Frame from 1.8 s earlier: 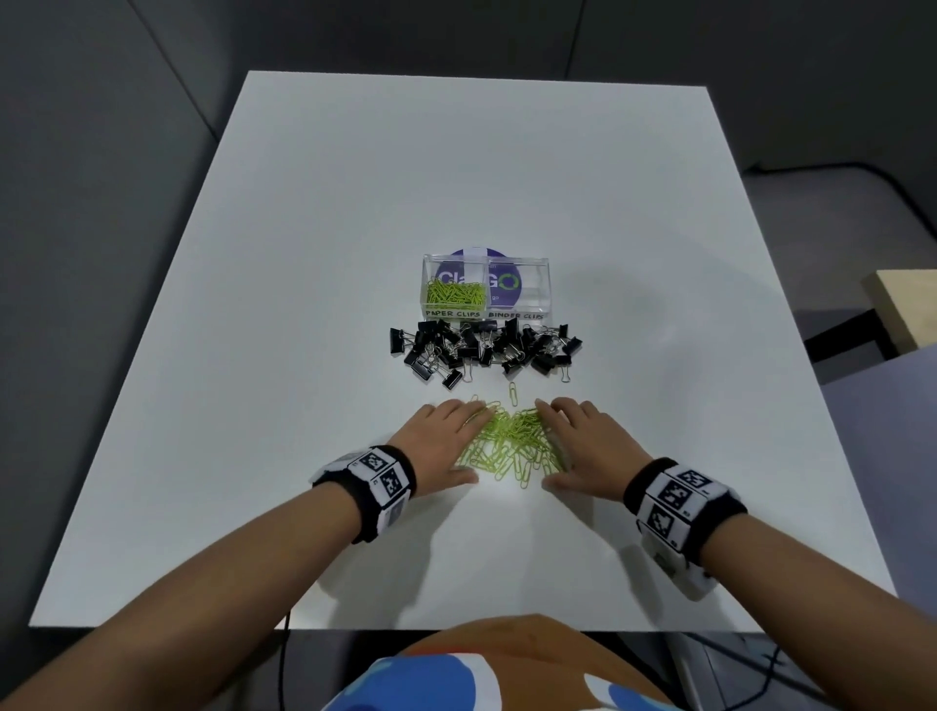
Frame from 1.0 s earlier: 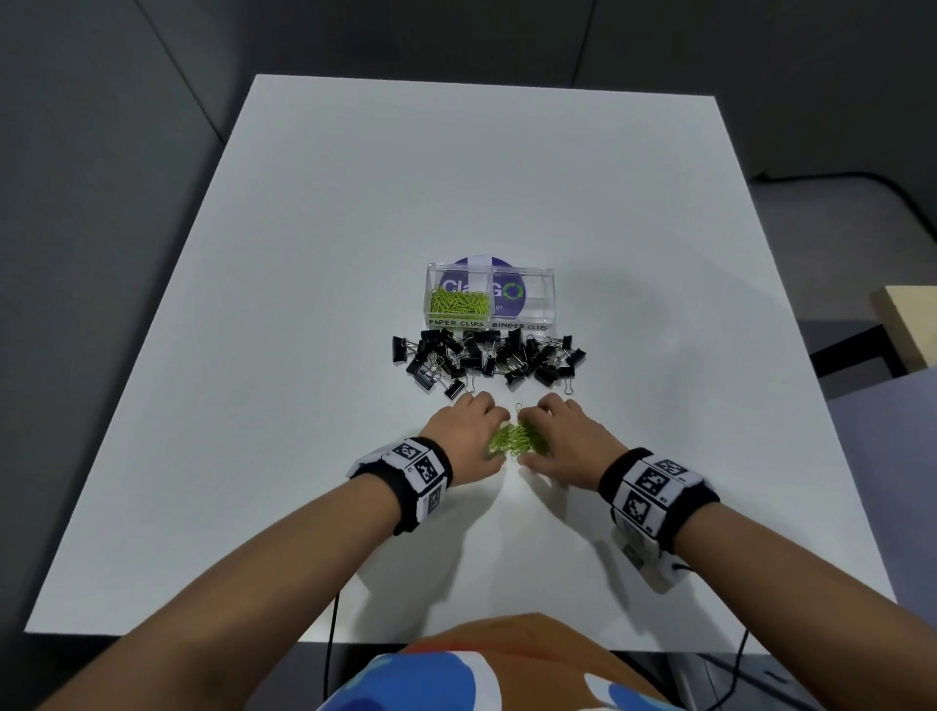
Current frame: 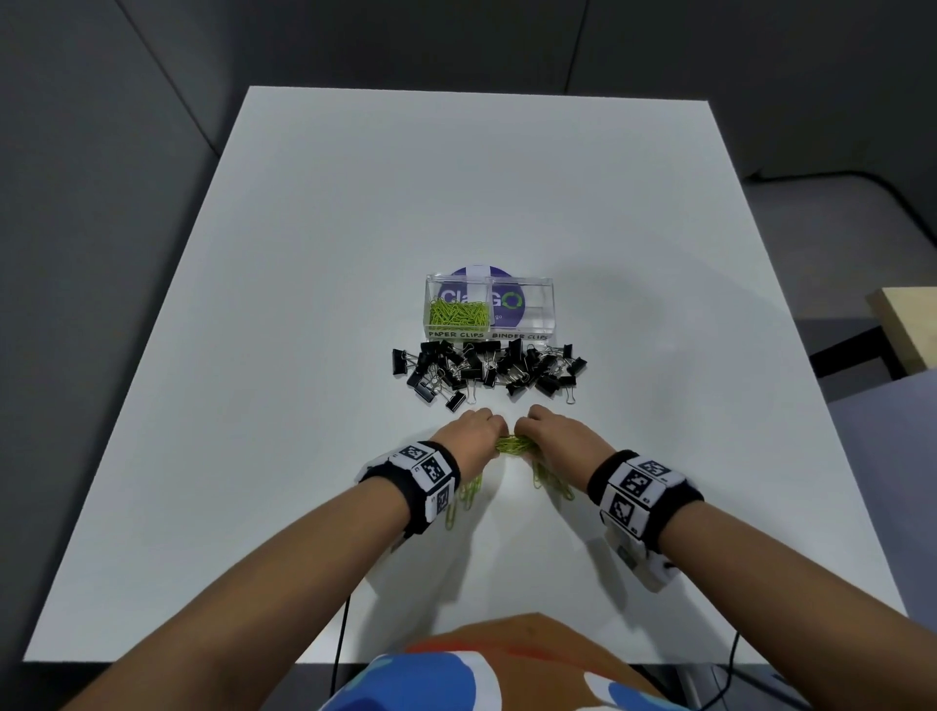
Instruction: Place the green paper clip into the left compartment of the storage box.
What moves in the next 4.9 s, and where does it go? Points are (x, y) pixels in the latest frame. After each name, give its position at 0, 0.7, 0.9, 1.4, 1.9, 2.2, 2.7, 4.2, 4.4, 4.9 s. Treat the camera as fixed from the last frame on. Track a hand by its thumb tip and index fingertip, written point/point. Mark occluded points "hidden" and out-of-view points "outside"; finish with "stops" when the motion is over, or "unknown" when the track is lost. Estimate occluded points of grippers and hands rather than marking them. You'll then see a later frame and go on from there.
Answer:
bunch of green paper clips: (512, 446) (506, 466) (496, 469) stops
left hand: (496, 442)/(501, 424) (451, 433)/(467, 429) (426, 416)/(452, 413) (409, 332)/(419, 335) (452, 293)/(466, 294) (468, 304)/(463, 307) (453, 340)/(466, 337) (458, 476)/(473, 435) (455, 514)/(458, 448) (453, 453)/(453, 441)
right hand: (531, 447)/(524, 442) (530, 435)/(521, 429) (519, 398)/(513, 396) (461, 289)/(457, 294) (514, 363)/(507, 362) (537, 424)/(531, 424) (541, 445)/(533, 439) (524, 480)/(513, 446) (529, 498)/(535, 450) (525, 456)/(528, 450)

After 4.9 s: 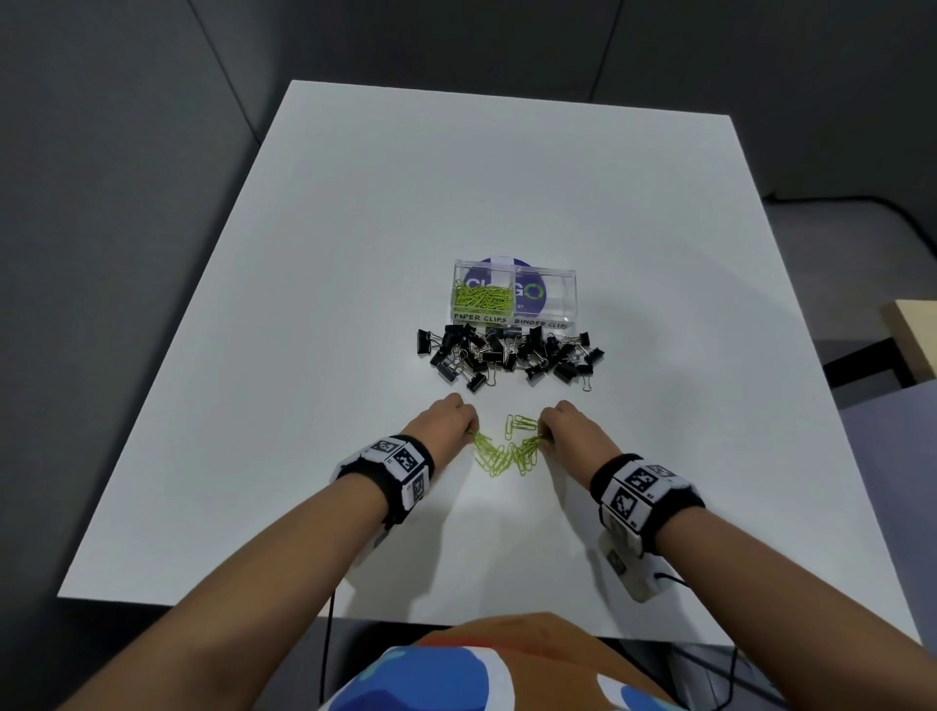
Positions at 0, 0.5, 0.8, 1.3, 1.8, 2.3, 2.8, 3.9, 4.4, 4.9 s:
bunch of green paper clips: (508, 452) (508, 450) (509, 450) (511, 448) (511, 448) (508, 449) (513, 435) (505, 432) (502, 430) (495, 431)
left hand: (472, 429)/(471, 420) (467, 415)/(467, 413) (460, 404)/(466, 408) (464, 387)/(468, 403) (495, 404)/(470, 410) (500, 435)/(479, 408) (502, 434)/(482, 399) (480, 403)/(483, 405) (483, 390)/(486, 396) (477, 382)/(468, 401)
right hand: (541, 437)/(544, 433) (553, 432)/(554, 433) (561, 421)/(550, 422) (573, 399)/(563, 413) (557, 395)/(553, 404) (524, 434)/(536, 410) (518, 448)/(537, 413) (528, 419)/(532, 425) (543, 393)/(547, 401) (560, 396)/(538, 397)

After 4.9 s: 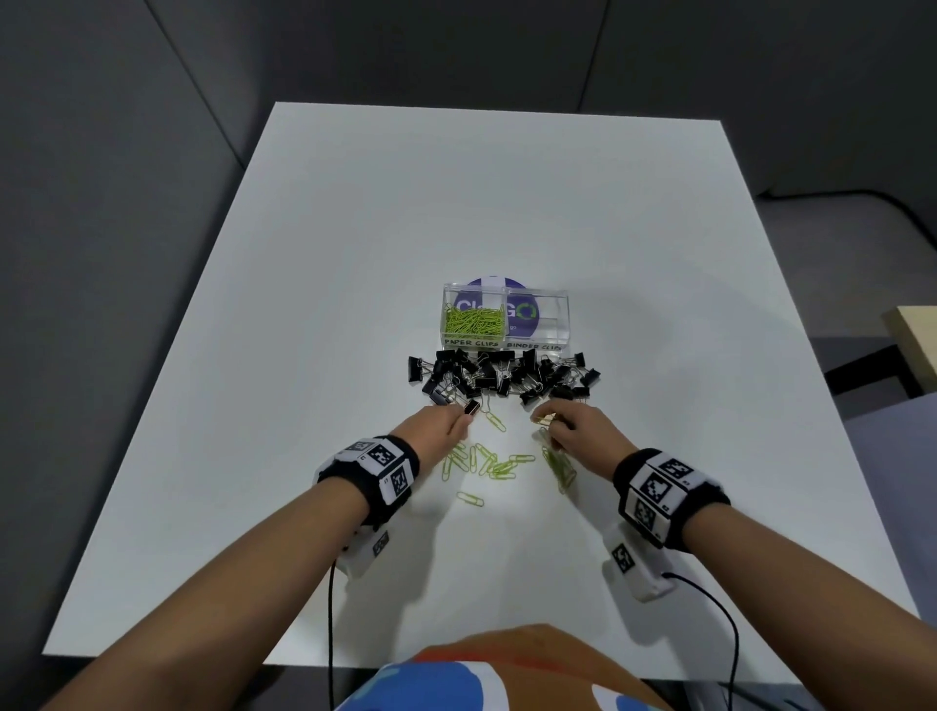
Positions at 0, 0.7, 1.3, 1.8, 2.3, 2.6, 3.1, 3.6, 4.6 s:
left hand: (470, 412)/(462, 431) (466, 467)/(461, 435) (460, 464)/(471, 433) (472, 453)/(470, 436) (473, 445)/(472, 436) (460, 435)/(466, 435) (440, 276)/(444, 286) (464, 292)/(468, 294) (489, 429)/(487, 431)
right hand: (556, 424)/(533, 425) (587, 467)/(607, 482) (568, 446)/(573, 447) (533, 467)/(534, 447) (532, 455)/(542, 452) (530, 456)/(541, 454) (487, 296)/(500, 301) (486, 293)/(481, 281) (557, 438)/(557, 443)

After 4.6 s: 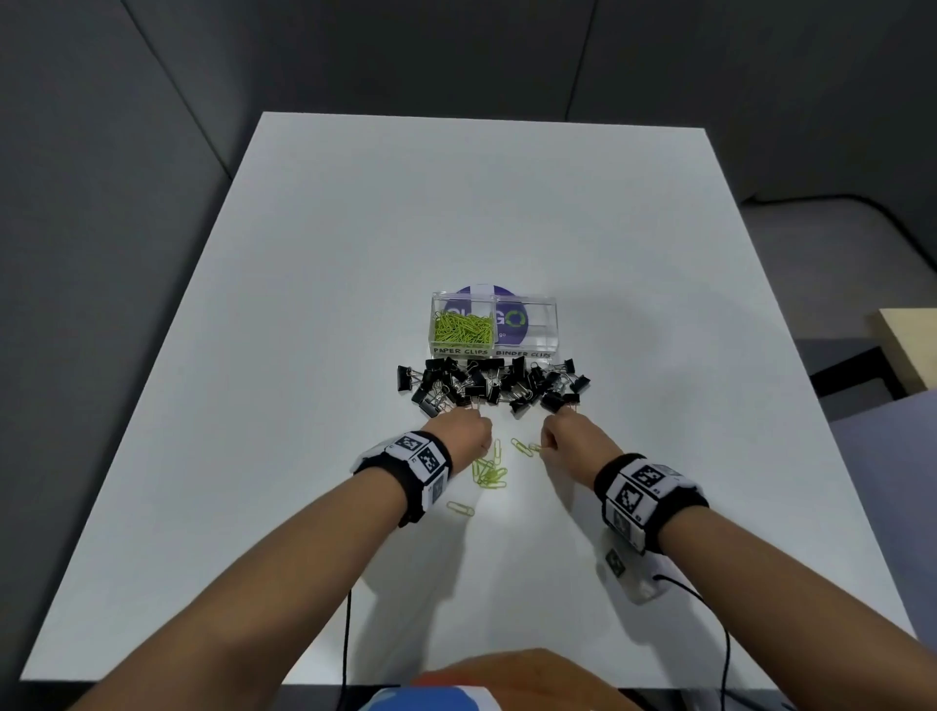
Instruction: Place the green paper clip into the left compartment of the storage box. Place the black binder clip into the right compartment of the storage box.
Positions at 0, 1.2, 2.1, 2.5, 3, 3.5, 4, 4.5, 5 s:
bunch of green paper clips: (489, 471) (488, 462) (455, 455) (454, 476) (453, 504) (460, 417) (466, 330) stops
left hand: (479, 439)/(477, 440) (486, 462)/(472, 448) (454, 442)/(445, 446) (463, 508)/(458, 488) (448, 502)/(436, 497) (440, 351)/(429, 363) (456, 309)/(456, 317) (422, 314)/(426, 306) (445, 404)/(439, 390)
right hand: (547, 447)/(548, 452) (537, 436)/(534, 439) (508, 446)/(511, 453) (479, 455)/(486, 469) (476, 481)/(482, 478) (482, 344)/(489, 353) (494, 306)/(484, 304) (610, 366)/(600, 355) (563, 420)/(554, 390)

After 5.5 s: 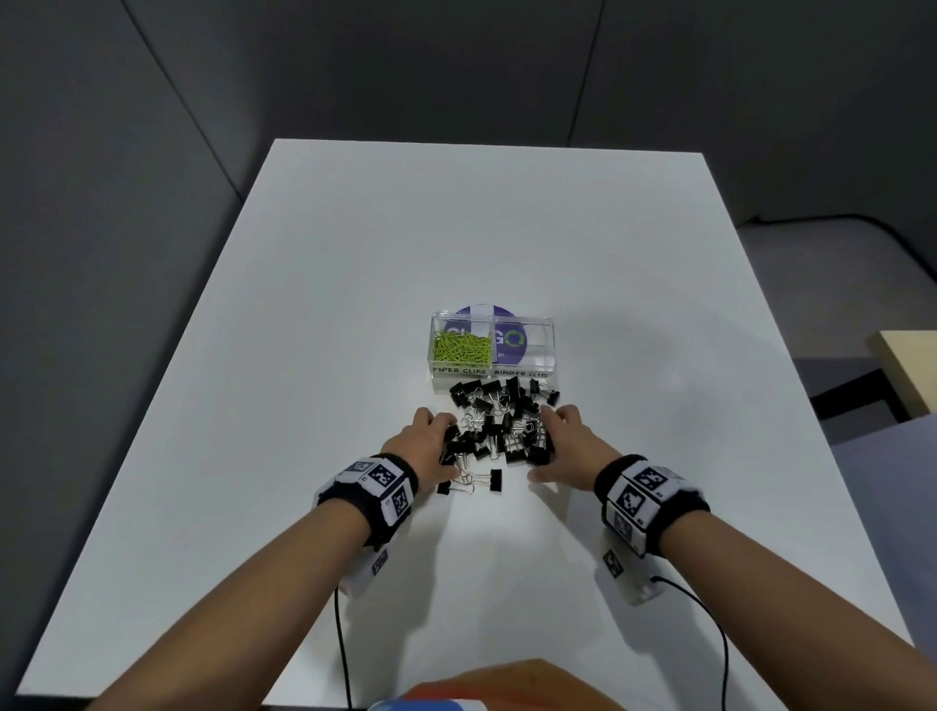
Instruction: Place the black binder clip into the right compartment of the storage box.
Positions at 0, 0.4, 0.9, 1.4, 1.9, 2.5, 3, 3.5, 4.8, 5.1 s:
bunch of black binder clips: (498, 424) (496, 425) (491, 424) (489, 427) (489, 428) (494, 428) (494, 428) (513, 427) (495, 452) (493, 452)
left hand: (459, 467)/(453, 417) (461, 471)/(440, 441) (449, 464)/(443, 446) (433, 434)/(434, 437) (434, 437)/(432, 437) (463, 357)/(470, 341) (524, 327)/(525, 314) (492, 423)/(514, 405) (459, 434)/(457, 416) (456, 420)/(466, 413)
right hand: (528, 475)/(539, 410) (531, 462)/(544, 430) (526, 460)/(540, 430) (536, 454)/(548, 438) (543, 446)/(551, 434) (533, 339)/(532, 326) (580, 385)/(570, 378) (561, 423)/(544, 397) (552, 439)/(548, 424) (556, 426)/(549, 419)

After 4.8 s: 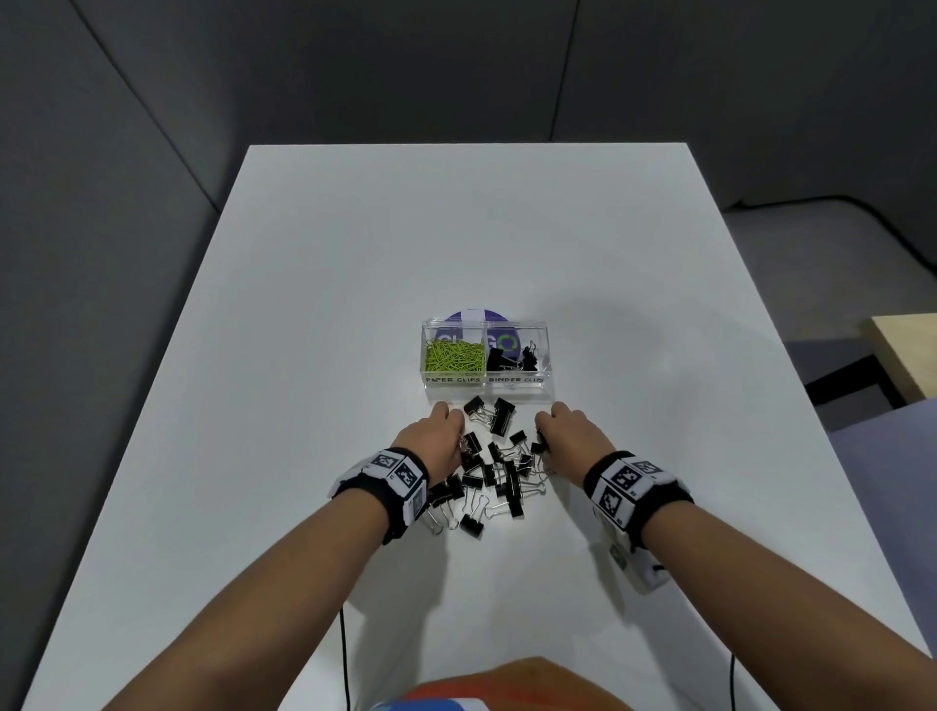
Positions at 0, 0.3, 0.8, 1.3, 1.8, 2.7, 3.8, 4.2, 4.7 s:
bunch of black binder clips: (493, 463) (492, 464) (482, 473) (482, 473) (495, 471) (491, 476) (463, 482) (467, 484) (473, 485)
left hand: (455, 446)/(453, 427) (452, 432)/(462, 424) (466, 368)/(478, 361) (509, 326)/(519, 314) (484, 444)/(508, 415) (458, 435)/(476, 422) (400, 463)/(421, 448) (421, 467)/(428, 459) (488, 347)/(497, 340)
right hand: (551, 446)/(545, 430) (554, 433)/(547, 426) (521, 350)/(503, 329) (561, 420)/(550, 413) (537, 472)/(520, 428) (539, 465)/(536, 451) (503, 456)/(498, 447) (523, 454)/(519, 450) (527, 347)/(519, 331)

